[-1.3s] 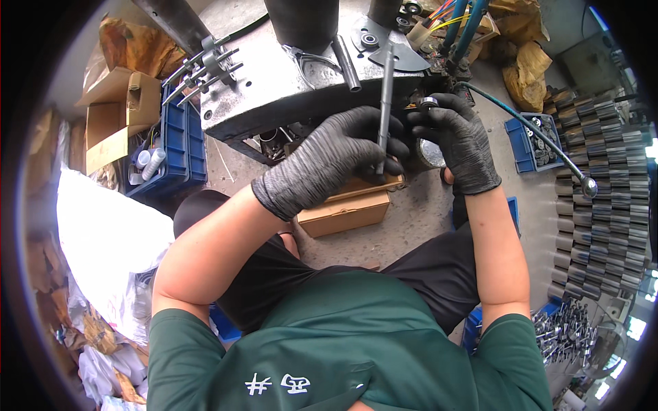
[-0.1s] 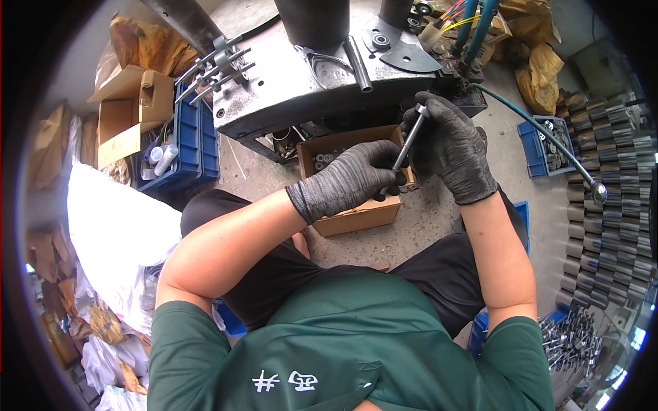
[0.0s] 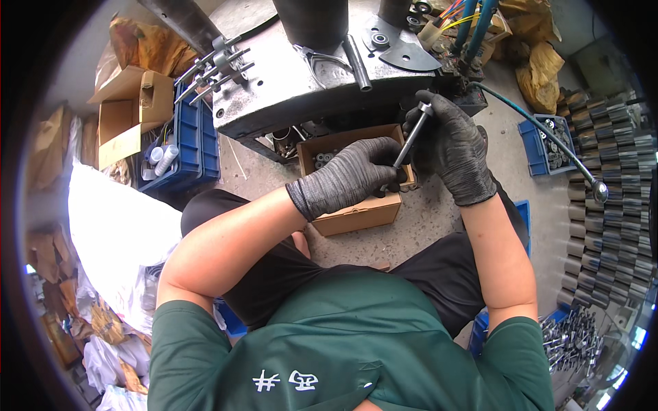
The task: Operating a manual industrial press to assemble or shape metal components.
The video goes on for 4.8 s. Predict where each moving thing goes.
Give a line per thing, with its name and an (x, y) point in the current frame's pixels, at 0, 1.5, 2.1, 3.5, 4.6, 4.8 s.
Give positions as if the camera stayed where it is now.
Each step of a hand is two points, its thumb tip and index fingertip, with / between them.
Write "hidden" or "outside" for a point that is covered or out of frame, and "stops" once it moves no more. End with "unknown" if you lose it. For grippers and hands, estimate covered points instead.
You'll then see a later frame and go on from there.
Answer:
stepped steel shaft: (412, 137) (408, 31) (477, 118) (509, 122) (498, 122) (501, 123)
left hand: (400, 177)/(405, 164) (385, 174)/(384, 166) (365, 169)/(365, 166) (358, 175)/(360, 175) (355, 178)/(355, 180) (349, 183)/(348, 183)
right hand: (438, 100)/(417, 96) (394, 35)/(391, 32) (469, 123)/(463, 108) (506, 120)/(495, 105) (493, 122)/(485, 107) (496, 123)/(486, 108)

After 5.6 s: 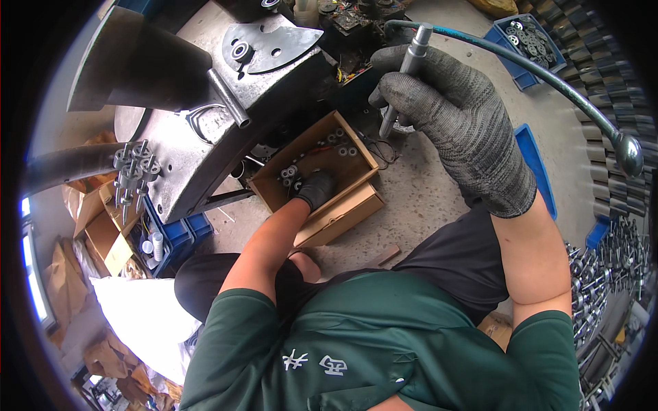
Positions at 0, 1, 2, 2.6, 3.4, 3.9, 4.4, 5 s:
stepped steel shaft: (405, 79) (422, 63) hidden hidden hidden hidden hidden hidden
left hand: (329, 183)/(329, 184) (342, 165)/(342, 161) (228, 214)/(234, 193) (216, 218)/(219, 207) (220, 223)/(225, 213) (219, 225)/(223, 214) (216, 232)/(220, 219) (217, 231)/(221, 219)
right hand: (389, 102)/(372, 70) (407, 73)/(394, 52) (556, 157)/(543, 142) (501, 190)/(501, 184) (475, 175)/(476, 170) (480, 178)/(481, 176) (492, 188)/(497, 187) (489, 188)/(494, 189)

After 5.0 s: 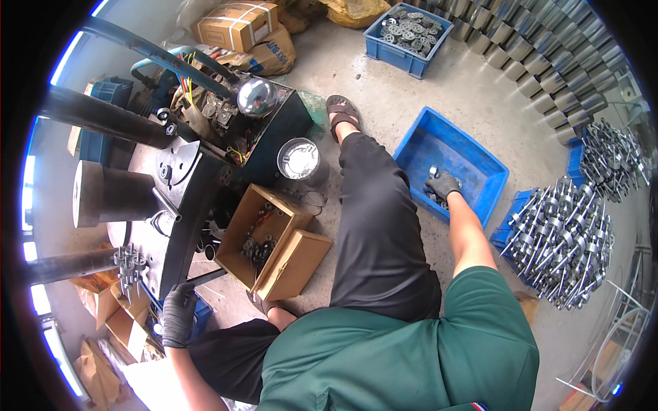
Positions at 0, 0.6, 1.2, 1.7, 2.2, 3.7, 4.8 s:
stepped steel shaft: hidden hidden hidden hidden hidden (255, 235) (219, 225)
perforated metal disc: hidden hidden (406, 183) (246, 268) (258, 266) (221, 212) (214, 193)
perforated metal disc: hidden hidden (257, 242) hidden hidden (184, 262) (184, 262)
perforated metal disc: hidden hidden (329, 236) hidden hidden (191, 246) (191, 246)
small metal washer: hidden hidden hidden hidden hidden (246, 228) (213, 221)
left hand: (192, 297)/(192, 288) (199, 298)/(196, 284) (236, 289)/(227, 265) (243, 281)/(253, 264) (258, 282)/(260, 270) (211, 243)/(222, 232) (227, 228)/(234, 223)
right hand: (427, 184)/(436, 183) (460, 168)/(456, 174) (406, 202)/(383, 154) (259, 290)/(239, 265) (266, 285)/(251, 261) (224, 226)/(219, 198) (218, 206)/(211, 177)

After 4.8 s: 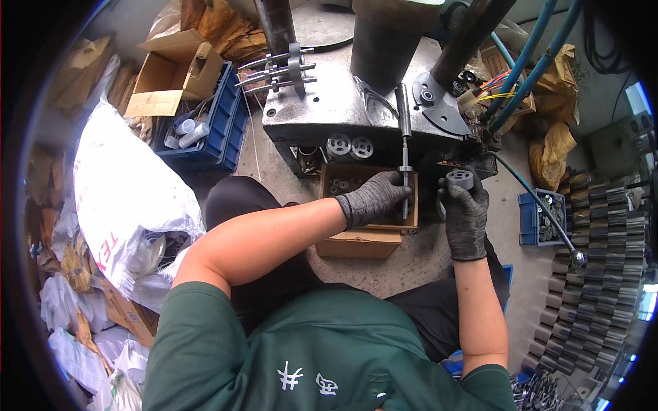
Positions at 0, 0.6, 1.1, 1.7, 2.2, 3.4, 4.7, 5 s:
stepped steel shaft: (405, 177) (413, 154) (414, 154) (410, 153) (397, 75) outside outside outside
steel sleeve tube: (403, 111) (403, 110) (402, 110) (403, 110) (369, 2) outside outside outside
perforated metal disc: (460, 180) (469, 65) outside stops
blue press lever with ball knob: (537, 198) (537, 198) (537, 198) (537, 198) (540, 183) (536, 175) (513, 202) (514, 203)
small metal washer: (405, 170) (412, 141) (413, 141) (409, 140) (395, 62) hidden hidden hidden
left hand: (412, 190)/(412, 192) (421, 163)/(416, 159) (423, 166)/(419, 154) (418, 166)/(415, 148) (408, 87)/(398, 37) outside outside outside
right hand: (452, 189)/(462, 165) (462, 76)/(469, 55) outside (540, 150)/(544, 139) (588, 194)/(593, 184) (581, 179)/(582, 160) (517, 263)/(524, 270) (519, 263)/(526, 269)

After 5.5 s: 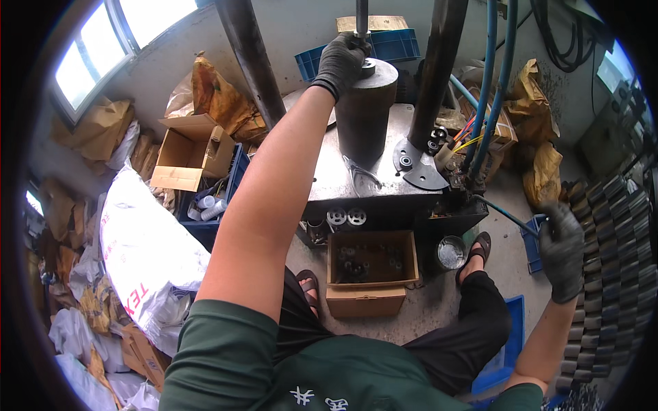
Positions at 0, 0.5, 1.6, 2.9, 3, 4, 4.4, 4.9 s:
stepped steel shaft: (363, 45) (363, 44) (363, 56) hidden hidden hidden hidden (402, 225)
steel sleeve tube: (362, 15) (363, 21) (363, 27) (363, 33) (363, 33) (370, 19) (375, 147) (388, 183)
perforated metal disc: (366, 69) (366, 69) (366, 69) (366, 69) (366, 69) (365, 69) (397, 216) (405, 237)
blue press lever with ball knob: (510, 216) (514, 211) (501, 238) (504, 235) (504, 232) (516, 168) (504, 219) (518, 226)
left hand: (369, 47)/(368, 45) (368, 46)/(362, 42) (369, 37)/(366, 42) (369, 52)/(366, 48) (367, 45)/(365, 49) (376, 50)/(373, 42) (393, 192)/(408, 192) (399, 200)/(409, 213)
right hand: (547, 225)/(543, 211) (545, 204)/(545, 191) (511, 294)/(509, 287) (520, 280)/(515, 269) (520, 281)/(515, 270) (532, 92)/(543, 94) (515, 239)/(523, 225) (430, 240)/(426, 236)

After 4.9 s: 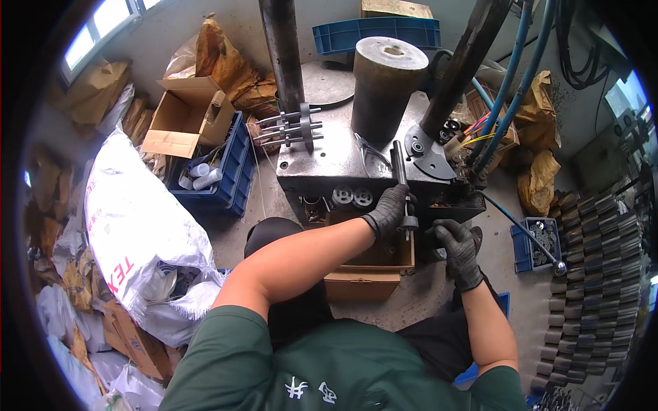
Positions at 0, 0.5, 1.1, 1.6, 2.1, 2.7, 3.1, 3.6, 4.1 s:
stepped steel shaft: (407, 211) (406, 226) (390, 193) (296, 155) (296, 149) (294, 155) stops
perforated metal disc: (408, 223) (412, 254) (399, 211) (311, 157) stops
left hand: (407, 185)/(416, 199) (418, 224)/(419, 223) (402, 202)/(401, 189) (294, 143)/(299, 146) (292, 148)/(291, 146) (306, 157)/(307, 144) (199, 177)/(198, 142) (236, 290)/(234, 290) (242, 305)/(238, 302)
right hand: (437, 228)/(432, 224) (443, 219)/(434, 216) (422, 215)/(405, 217) (422, 217)/(408, 219) (429, 216)/(415, 216) (437, 222)/(427, 212) (438, 231)/(434, 217) (454, 236)/(451, 229) (444, 255)/(440, 248)

